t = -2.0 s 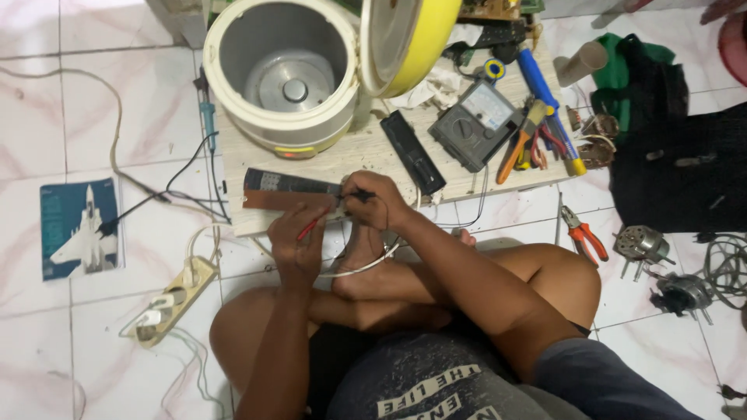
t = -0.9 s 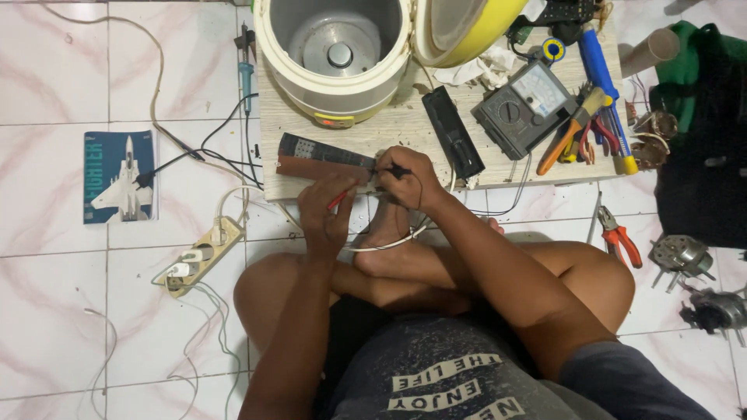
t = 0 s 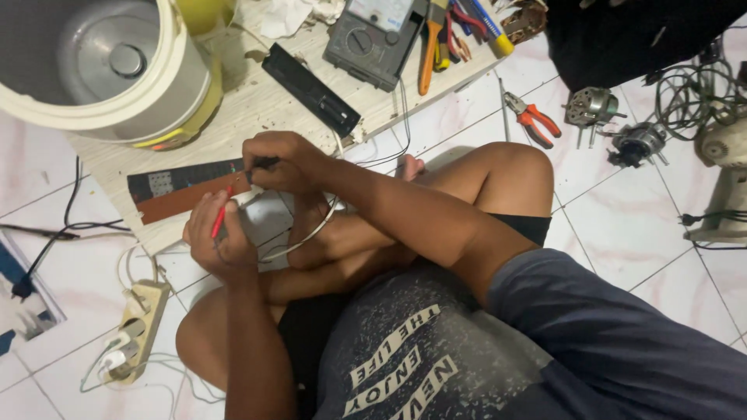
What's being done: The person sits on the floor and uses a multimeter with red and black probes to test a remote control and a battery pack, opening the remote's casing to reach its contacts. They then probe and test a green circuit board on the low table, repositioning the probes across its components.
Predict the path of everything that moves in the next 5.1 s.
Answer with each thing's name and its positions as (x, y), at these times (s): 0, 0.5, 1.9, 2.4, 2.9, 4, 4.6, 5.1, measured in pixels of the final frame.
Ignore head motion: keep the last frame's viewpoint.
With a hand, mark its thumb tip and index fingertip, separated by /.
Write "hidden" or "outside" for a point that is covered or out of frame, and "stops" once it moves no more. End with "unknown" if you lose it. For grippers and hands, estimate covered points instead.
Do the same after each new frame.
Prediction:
red multimeter probe: (219, 219) (224, 220) (216, 217) (204, 234) (220, 244) (248, 235) (238, 240) (249, 241)
black multimeter probe: (265, 162) (262, 162) (267, 154) (290, 196) hidden hidden hidden hidden
black remote back casing: (310, 90) (310, 90) (310, 90) (310, 90) (311, 86) (339, 41) (345, 71) (238, 192)
left hand: (233, 201)/(225, 194) (236, 204)/(231, 198) (227, 209)/(217, 199) (212, 227)/(205, 216) (227, 224)/(217, 221) (251, 218)/(251, 207) (244, 221)/(241, 216) (273, 220)/(254, 200)
right hand: (250, 174)/(245, 163) (244, 170)/(248, 167) (244, 163)/(245, 163) (264, 198)/(261, 191) (334, 127)/(339, 100) (359, 80)/(370, 73) (315, 136)/(335, 111) (244, 202)/(224, 189)

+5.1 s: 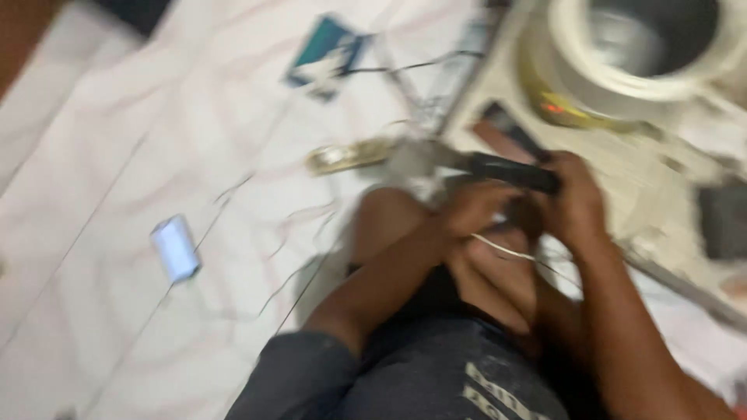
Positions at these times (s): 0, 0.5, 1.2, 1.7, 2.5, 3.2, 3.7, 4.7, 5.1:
red multimeter probe: (494, 206) (485, 212) (510, 205) stops
remote circuit board, green with brown back: (502, 142) (524, 163) (474, 224) (499, 249) (499, 237) (507, 239) (510, 243) (525, 234) (511, 250)
black remote back casing: (511, 173) (587, 176) (570, 251) (533, 273) (532, 245) (547, 249) (566, 245) (537, 253) (540, 249)
left hand: (506, 213)/(520, 190) (496, 217)/(494, 195) (478, 196)/(513, 221) (500, 228)/(535, 238) (529, 234)/(543, 233) (511, 231)/(544, 211) (506, 232)/(538, 231) (531, 248)/(549, 223) (499, 243)/(550, 219)
right hand: (532, 186)/(540, 167) (545, 197)/(565, 191) (538, 303)/(576, 271) (551, 294)/(541, 269) (528, 310)/(564, 277) (523, 310)/(549, 274) (545, 314)/(534, 286) (523, 320)/(533, 283) (535, 325)/(546, 287)

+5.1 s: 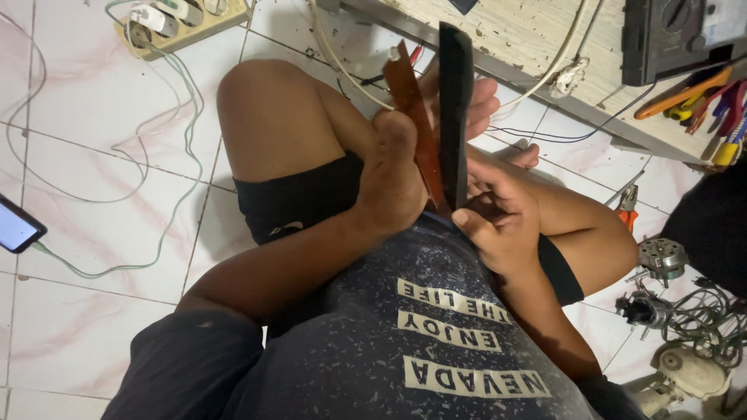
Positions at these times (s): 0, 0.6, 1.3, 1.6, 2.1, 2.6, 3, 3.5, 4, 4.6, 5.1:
remote circuit board, green with brown back: (418, 126) (409, 121) (406, 115) (406, 116) (414, 113) (410, 104) (391, 112) (394, 124) (389, 124) (396, 118) (336, 90)
black remote back casing: (454, 117) (466, 114) (486, 109) (484, 109) (471, 97) (466, 94) (461, 94) (463, 102) (441, 107) (429, 111) (373, 106)
left hand: (398, 123)/(464, 69) (376, 100)/(464, 61) (361, 88)/(460, 45) (360, 87)/(462, 46) (412, 86)/(436, 80) (421, 90)/(428, 63) (367, 73)/(420, 105) (396, 106)/(408, 134) (396, 117)/(414, 43) (409, 116)/(403, 40) (324, 103)/(380, 41)
right hand: (455, 210)/(464, 161) (464, 214)/(475, 165) (472, 224)/(485, 171) (470, 222)/(482, 169) (468, 205)/(464, 158) (472, 196)/(447, 159) (470, 196)/(447, 160) (460, 203)/(452, 164) (450, 209)/(447, 161) (441, 209)/(442, 162) (401, 200)/(414, 149)

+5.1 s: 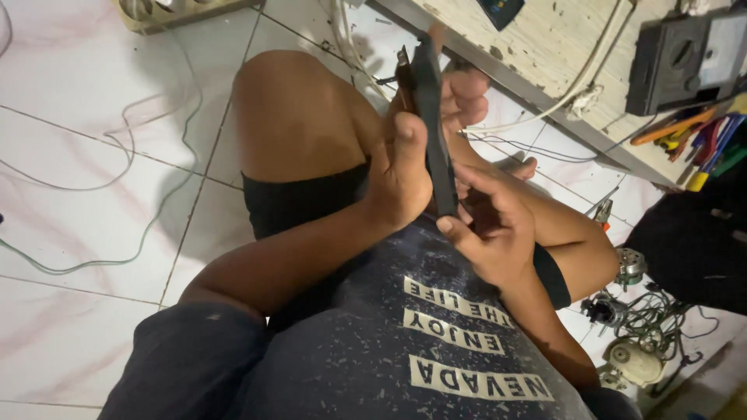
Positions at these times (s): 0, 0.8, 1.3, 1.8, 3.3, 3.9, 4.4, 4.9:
remote circuit board, green with brown back: (413, 111) (369, 96) (356, 105) (396, 124) hidden hidden (442, 175) (393, 83)
black remote back casing: (434, 126) (386, 93) (371, 104) (409, 124) hidden hidden (449, 178) (401, 84)
left hand: (410, 127)/(457, 65) (353, 74)/(353, 39) (339, 70)/(351, 23) (382, 75)/(394, 29) unknown
right hand: (441, 217)/(459, 168) (378, 171)/(374, 159) (370, 179)/(363, 168) (422, 192)/(419, 166) unknown

